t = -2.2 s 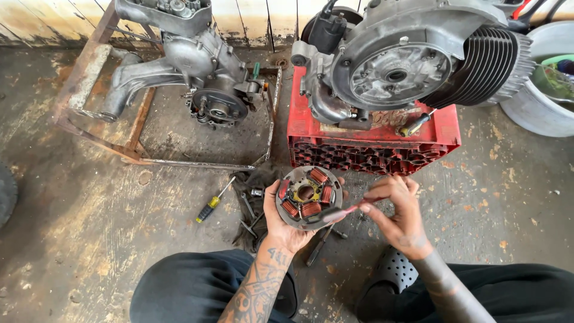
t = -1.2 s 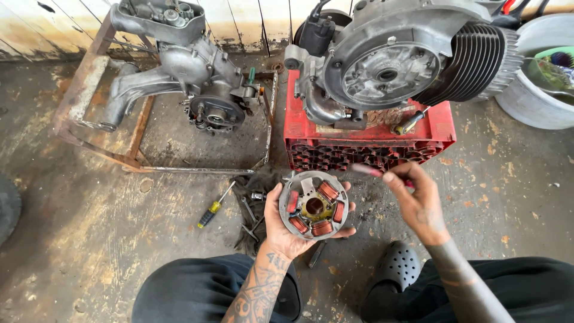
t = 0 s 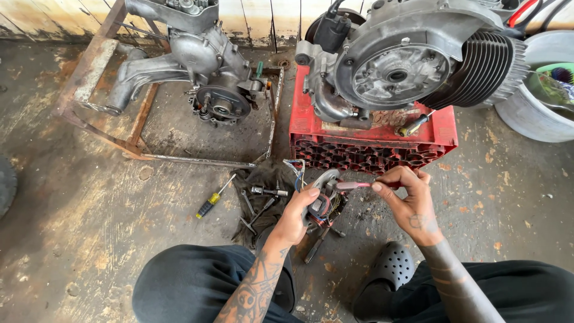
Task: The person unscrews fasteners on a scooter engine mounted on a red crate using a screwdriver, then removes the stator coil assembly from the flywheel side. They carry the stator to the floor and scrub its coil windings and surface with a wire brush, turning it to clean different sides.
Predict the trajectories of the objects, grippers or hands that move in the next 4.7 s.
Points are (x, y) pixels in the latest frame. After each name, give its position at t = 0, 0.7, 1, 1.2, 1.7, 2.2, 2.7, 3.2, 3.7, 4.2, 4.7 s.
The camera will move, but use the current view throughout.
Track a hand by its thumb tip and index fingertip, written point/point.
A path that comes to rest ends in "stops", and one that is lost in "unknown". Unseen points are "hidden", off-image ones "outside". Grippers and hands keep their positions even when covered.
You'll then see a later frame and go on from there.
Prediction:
round stator plate with copper coils: (325, 198) (322, 191) (324, 194) (325, 194) (321, 186) (313, 189) (308, 197) (314, 194) (307, 191) stops
small red-handled wire brush: (368, 185) (371, 177) (369, 184) (371, 183) (359, 192) (349, 202) (346, 202) (346, 200) (346, 201) (343, 198) (347, 196)
left hand: (317, 193)/(330, 180) (324, 202)/(325, 166) (325, 205)/(326, 166) (327, 208)/(329, 167) (324, 196)/(323, 164) (322, 185)/(305, 162) (304, 169)/(307, 173) (284, 169)/(316, 179) (278, 170)/(319, 172) (279, 172)/(319, 175) (279, 166)/(317, 170)
right hand: (371, 187)/(377, 184) (374, 179)/(379, 179) (372, 184)/(380, 180) (372, 184)/(379, 181) (365, 188)/(372, 184) (356, 197)/(362, 192) (347, 202)/(355, 196) (344, 201)/(351, 196) (351, 200)/(358, 193) (350, 198)/(356, 192) (354, 194)/(362, 189)

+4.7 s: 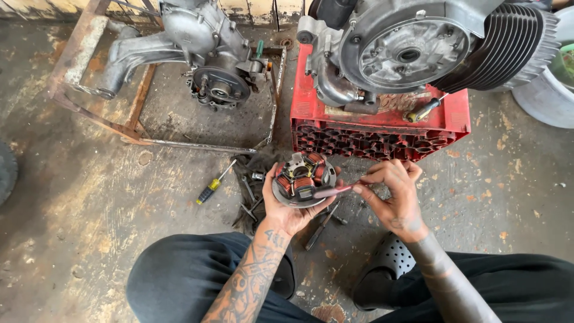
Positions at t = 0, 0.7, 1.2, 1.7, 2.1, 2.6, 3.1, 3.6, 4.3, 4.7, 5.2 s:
round stator plate with copper coils: (304, 179) (312, 197) (312, 202) (313, 200) (314, 190) (313, 197) (309, 194) (307, 190) (310, 191) (310, 187) (308, 184)
small red-handled wire brush: (350, 188) (368, 185) (363, 200) (363, 201) (371, 172) (362, 182) (360, 180) (367, 181) (370, 184) (351, 200) (347, 196)
left hand: (277, 157)/(318, 160) (290, 159)/(345, 167) (293, 160)/(347, 171) (290, 160)/(344, 172) (279, 167)/(325, 156) (279, 177)/(325, 159) (271, 171)/(325, 155) (271, 166)/(323, 153) (284, 165)/(324, 160) (282, 163)/(317, 162) (273, 163)/(311, 161)
right hand: (357, 185)/(366, 180) (375, 180)/(382, 175) (370, 195)/(376, 188) (369, 196)/(376, 188) (378, 172)/(381, 177) (368, 181)/(370, 188) (364, 182)/(366, 187) (366, 184)/(367, 186) (371, 188)/(377, 184) (355, 201)/(363, 194) (350, 197)/(359, 189)

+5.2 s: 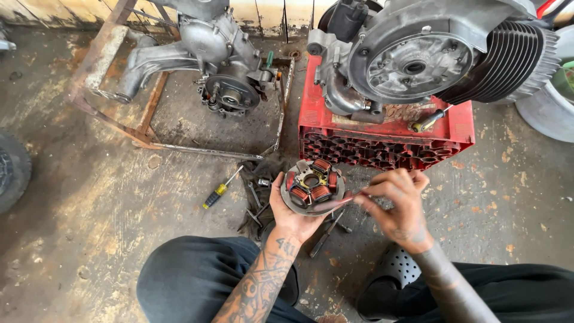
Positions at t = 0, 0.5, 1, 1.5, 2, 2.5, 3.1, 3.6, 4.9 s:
round stator plate with copper coils: (313, 187) (314, 186) (316, 199) (321, 200) (327, 205) (329, 207) (334, 207) (332, 203) (333, 195)
small red-handled wire brush: (351, 198) (342, 201) (352, 195) (353, 198) (358, 190) (357, 197) (372, 181) stops
left hand: (279, 165)/(316, 164) (287, 164)/(313, 166) (308, 163)/(323, 183) (318, 167)/(325, 177) (331, 177)/(338, 186) (332, 176)/(335, 189) (328, 185)/(345, 182) (318, 188)/(345, 171) (337, 219)/(336, 162)
right hand: (353, 199)/(362, 192) (344, 203)/(352, 197) (354, 196)/(361, 194) (355, 198)/(363, 196) (363, 188)/(372, 184) (366, 192)/(371, 190) (375, 183)/(382, 181) (378, 180)/(384, 180) (358, 201)/(369, 198)

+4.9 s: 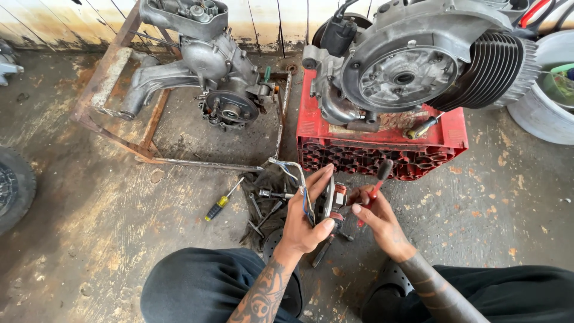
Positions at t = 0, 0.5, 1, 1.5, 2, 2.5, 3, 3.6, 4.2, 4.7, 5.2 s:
round stator plate with copper coils: (333, 203) (336, 217) (331, 208) (320, 204) (318, 204) (323, 202) (339, 214) (403, 217) (346, 188) (316, 161) (358, 135)
small red-handled wire brush: (375, 190) (386, 183) (391, 185) (360, 197) (355, 199) (383, 185) (392, 195) (515, 207) (458, 134) (395, 141) (464, 145)
left hand: (336, 225)/(335, 171) (309, 195)/(336, 190) (305, 186)/(330, 185) (294, 190)/(313, 186) (289, 190)/(308, 183) (297, 180)/(321, 184) (316, 193)/(337, 197) (372, 191)/(394, 191) (312, 154)/(334, 156) (284, 129)/(293, 132) (344, 99)/(336, 104)
right hand: (357, 209)/(368, 206) (365, 206)/(376, 201) (371, 193)/(376, 197) (368, 197)/(369, 222) (361, 201)/(357, 218) (379, 191)/(374, 207) (366, 212)/(369, 206) (468, 222)/(469, 221) (475, 138)/(454, 160) (400, 146)/(401, 143) (459, 153)/(469, 140)

